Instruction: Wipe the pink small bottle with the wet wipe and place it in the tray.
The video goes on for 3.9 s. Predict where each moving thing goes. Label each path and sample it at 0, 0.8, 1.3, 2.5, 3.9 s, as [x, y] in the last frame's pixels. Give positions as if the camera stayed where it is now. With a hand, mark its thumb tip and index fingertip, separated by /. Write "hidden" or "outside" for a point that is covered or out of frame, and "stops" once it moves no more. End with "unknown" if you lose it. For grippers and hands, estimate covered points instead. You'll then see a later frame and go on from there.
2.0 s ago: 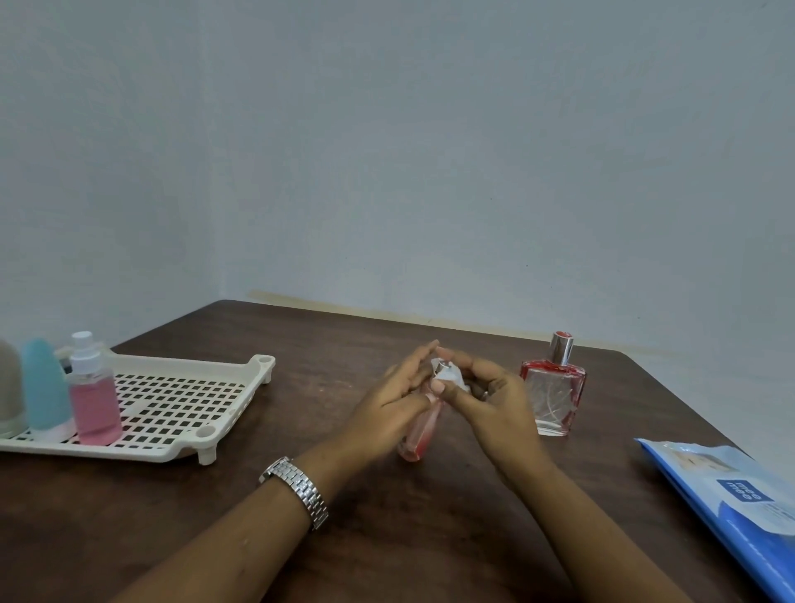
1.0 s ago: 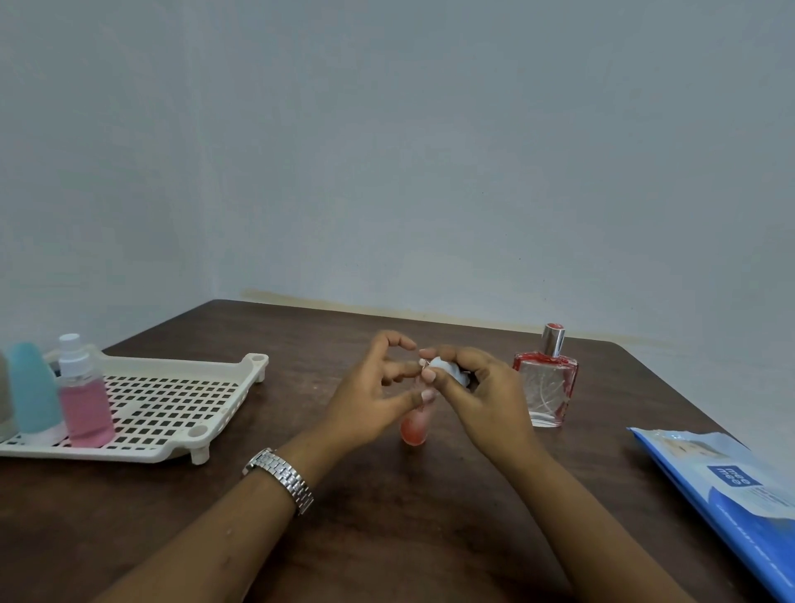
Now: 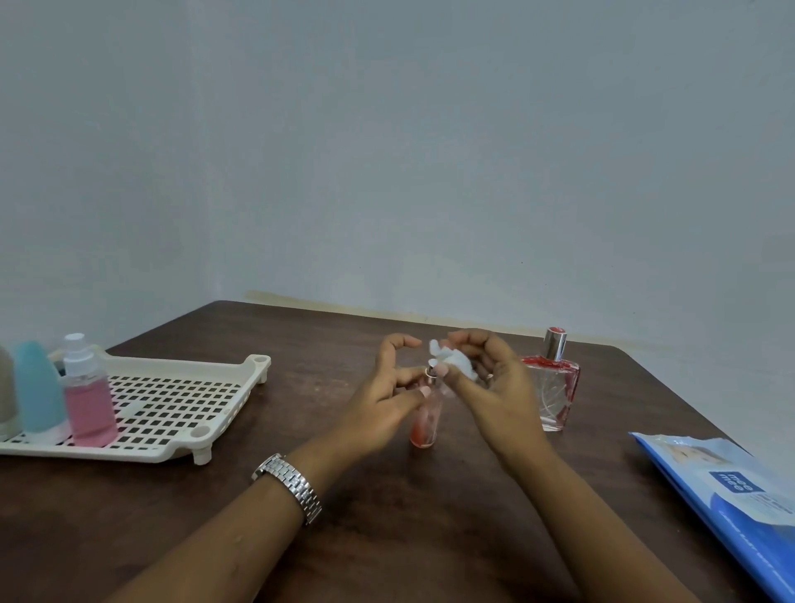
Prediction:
crumpled white wet wipe: [453, 361] [454, 371] [461, 373] [451, 389] [443, 396]
left hand: [426, 385]/[424, 345] [448, 391]/[447, 351] [427, 367]/[447, 357] [415, 364]/[428, 360] [420, 381]/[438, 377]
right hand: [434, 368]/[447, 341] [430, 374]/[436, 358] [442, 363]/[450, 365] [428, 380]/[441, 379] [442, 369]/[423, 359]

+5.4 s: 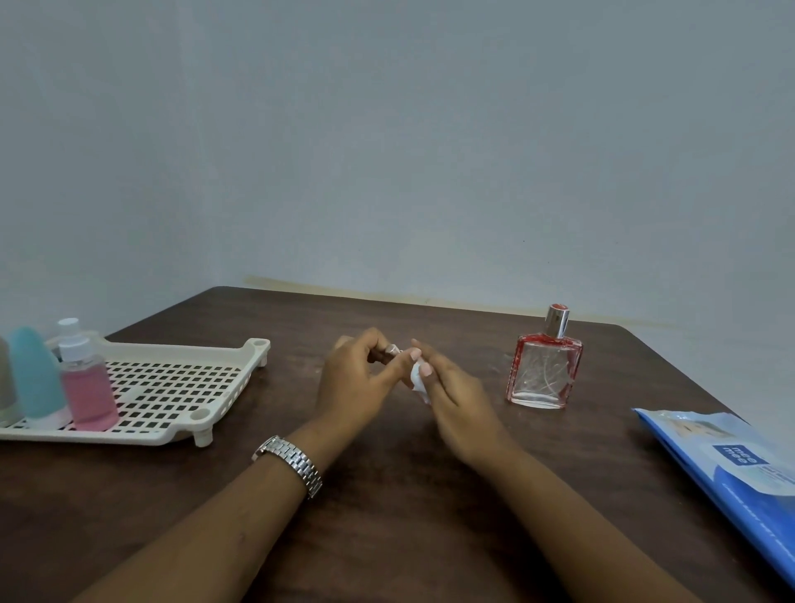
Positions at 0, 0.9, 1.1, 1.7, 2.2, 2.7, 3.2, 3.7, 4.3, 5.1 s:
small pink perfume bottle with silver sprayer: [411, 378] [419, 395] [420, 394] [419, 391] [419, 378] [406, 380] [405, 375] [426, 383] [434, 401] [439, 402]
crumpled white wet wipe: [419, 377] [425, 391] [426, 391] [425, 397] [422, 378] [432, 411] [442, 389] [451, 384] [435, 379] [432, 378]
left hand: [413, 352]/[395, 365] [404, 343]/[383, 370] [408, 344]/[387, 369] [408, 344]/[386, 367] [421, 356]/[411, 367] [387, 344]/[385, 351] [372, 336]/[381, 348] [408, 341]/[402, 350] [415, 348]/[411, 359] [420, 345]/[412, 362]
right hand: [419, 360]/[409, 336] [432, 368]/[415, 352] [436, 367]/[415, 354] [432, 371]/[413, 374] [418, 361]/[415, 321] [427, 384]/[419, 360] [423, 392]/[428, 348] [434, 368]/[429, 396] [419, 379]/[407, 383] [418, 362]/[413, 390]

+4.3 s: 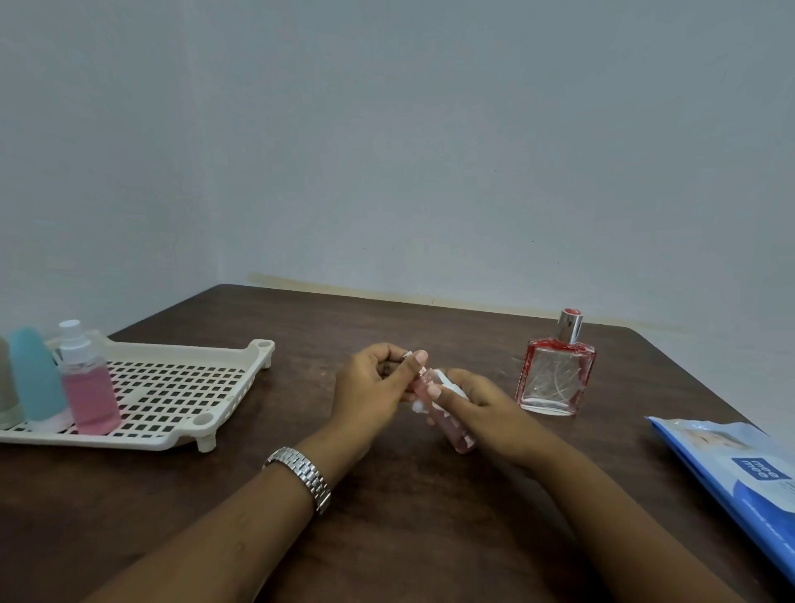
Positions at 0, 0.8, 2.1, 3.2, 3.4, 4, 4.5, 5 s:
small pink perfume bottle with silver sprayer: [442, 408] [447, 409] [434, 360] [435, 348] [446, 357] [458, 380] [443, 388] [435, 382]
crumpled white wet wipe: [443, 385] [441, 384] [496, 352] [505, 351] [485, 346] [500, 376] hidden hidden
left hand: [423, 353]/[418, 364] [428, 350]/[420, 367] [396, 367]/[395, 392] [398, 341]/[401, 351] [420, 351]/[409, 377] [428, 359]/[416, 374] [416, 356]/[414, 400] [404, 346]/[411, 388]
right hand: [427, 385]/[414, 389] [426, 369]/[420, 397] [466, 347]/[470, 346] [474, 341]/[471, 336] [465, 341]/[463, 323] [500, 345]/[476, 371] [466, 346]/[466, 366] [459, 355]/[442, 352]

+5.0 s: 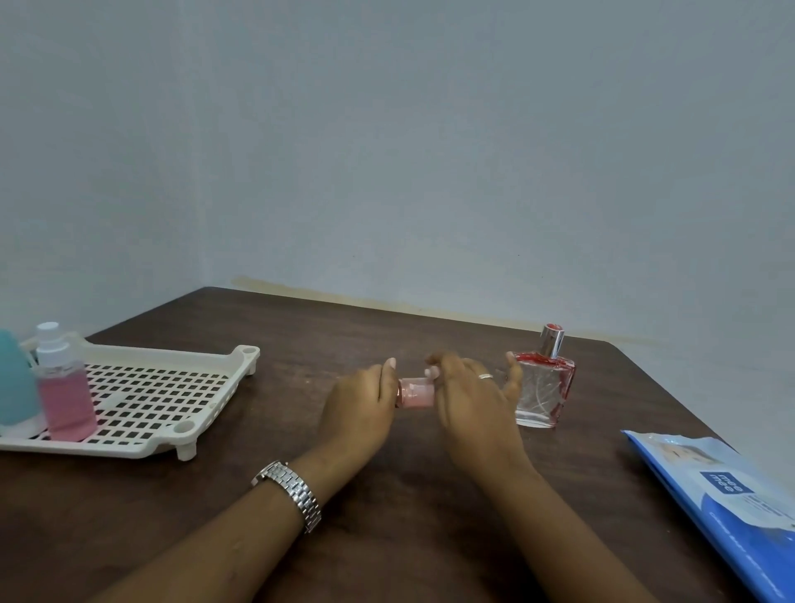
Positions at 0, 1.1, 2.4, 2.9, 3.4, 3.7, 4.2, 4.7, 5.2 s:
small pink perfume bottle with silver sprayer: [420, 393] [414, 377] [439, 376] [431, 365] [429, 363] [427, 361] [420, 356] [418, 366] [409, 365]
crumpled white wet wipe: hidden [450, 404] [470, 394] [487, 358] [486, 369] [481, 367] [485, 365] [471, 371] [473, 373]
left hand: [390, 356]/[396, 398] [394, 349]/[393, 355] [436, 383]/[421, 363] [427, 383]/[418, 355] [408, 375]/[415, 342] [407, 375]/[417, 340] [420, 371]/[405, 344] [415, 376]/[406, 352] [408, 366]/[396, 354]
right hand: [444, 367]/[427, 363] [444, 361]/[434, 384] [473, 348]/[460, 379] [465, 347]/[465, 338] [460, 360]/[463, 367] [459, 355]/[458, 355] [458, 357]/[460, 358] [449, 364]/[449, 355] [442, 367]/[448, 365]

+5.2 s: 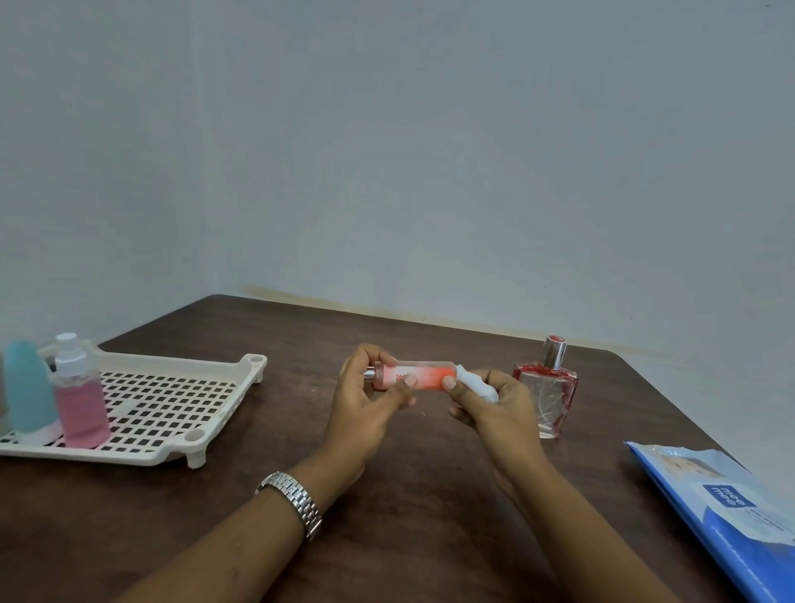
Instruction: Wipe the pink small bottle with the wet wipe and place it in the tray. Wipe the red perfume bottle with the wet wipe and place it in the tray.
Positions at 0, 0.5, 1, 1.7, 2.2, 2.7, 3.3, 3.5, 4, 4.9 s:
small pink perfume bottle with silver sprayer: [414, 375] [411, 374] [405, 374] [154, 369] [115, 400] [105, 394] [108, 391] [108, 392] [120, 386] [122, 396]
crumpled white wet wipe: [476, 384] [468, 384] [470, 395] [406, 421] [271, 403] [277, 402] [279, 409] [276, 410] [275, 414] [288, 412]
left hand: [412, 377]/[401, 365] [407, 381]/[375, 348] [403, 379]/[357, 336] [169, 382]/[108, 327] [130, 405]/[104, 346] [120, 400]/[94, 341] [113, 389]/[89, 339] [112, 384]/[92, 341] [128, 381]/[104, 336] [142, 381]/[109, 324]
right hand: [445, 378]/[452, 376] [445, 378]/[449, 372] [445, 386]/[448, 388] [380, 417]/[383, 432] [251, 401]/[263, 421] [254, 398]/[264, 415] [251, 406]/[268, 419] [251, 407]/[267, 425] [251, 408]/[269, 428] [263, 408]/[283, 431]

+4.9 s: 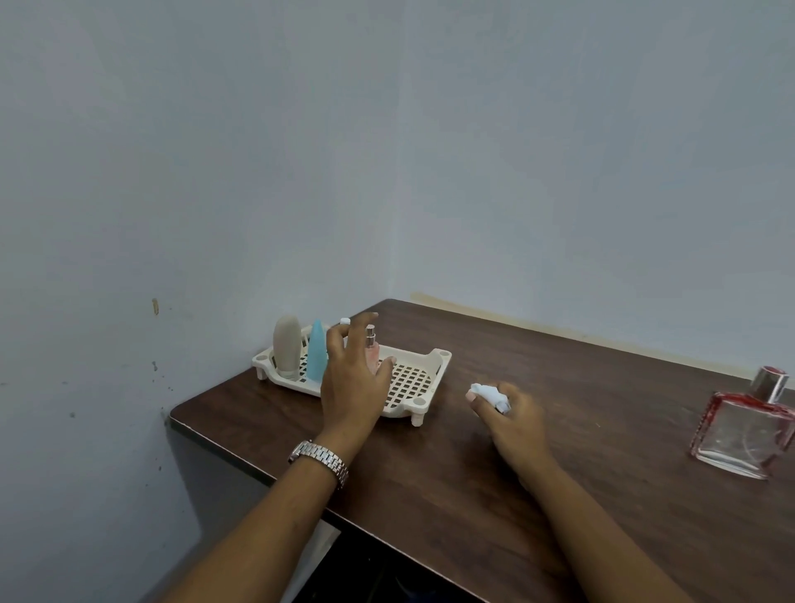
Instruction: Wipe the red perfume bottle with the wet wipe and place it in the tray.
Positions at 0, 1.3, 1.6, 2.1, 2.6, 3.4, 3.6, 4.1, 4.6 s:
crumpled white wet wipe: [488, 397] outside outside [644, 357] [634, 369] [655, 360] [655, 369] [656, 362] [666, 376]
red-edged square glass perfume bottle: [744, 430] [726, 433] [649, 427] [614, 424] [616, 428] [635, 433] [633, 434] [634, 434] [619, 428]
left hand: [391, 357]/[377, 315] [783, 391]/[726, 321] [700, 382]/[656, 317] [654, 394]/[630, 336] [650, 396]/[642, 358] [666, 389]/[655, 339] [670, 390]/[658, 336] [670, 389]/[667, 338] [651, 386]/[665, 347]
right hand: [468, 391]/[484, 411] outside outside [640, 347]/[624, 345] [618, 369]/[609, 358] [670, 352]/[654, 344] [657, 363]/[643, 353] [674, 355]/[646, 355] [649, 375]/[658, 387]

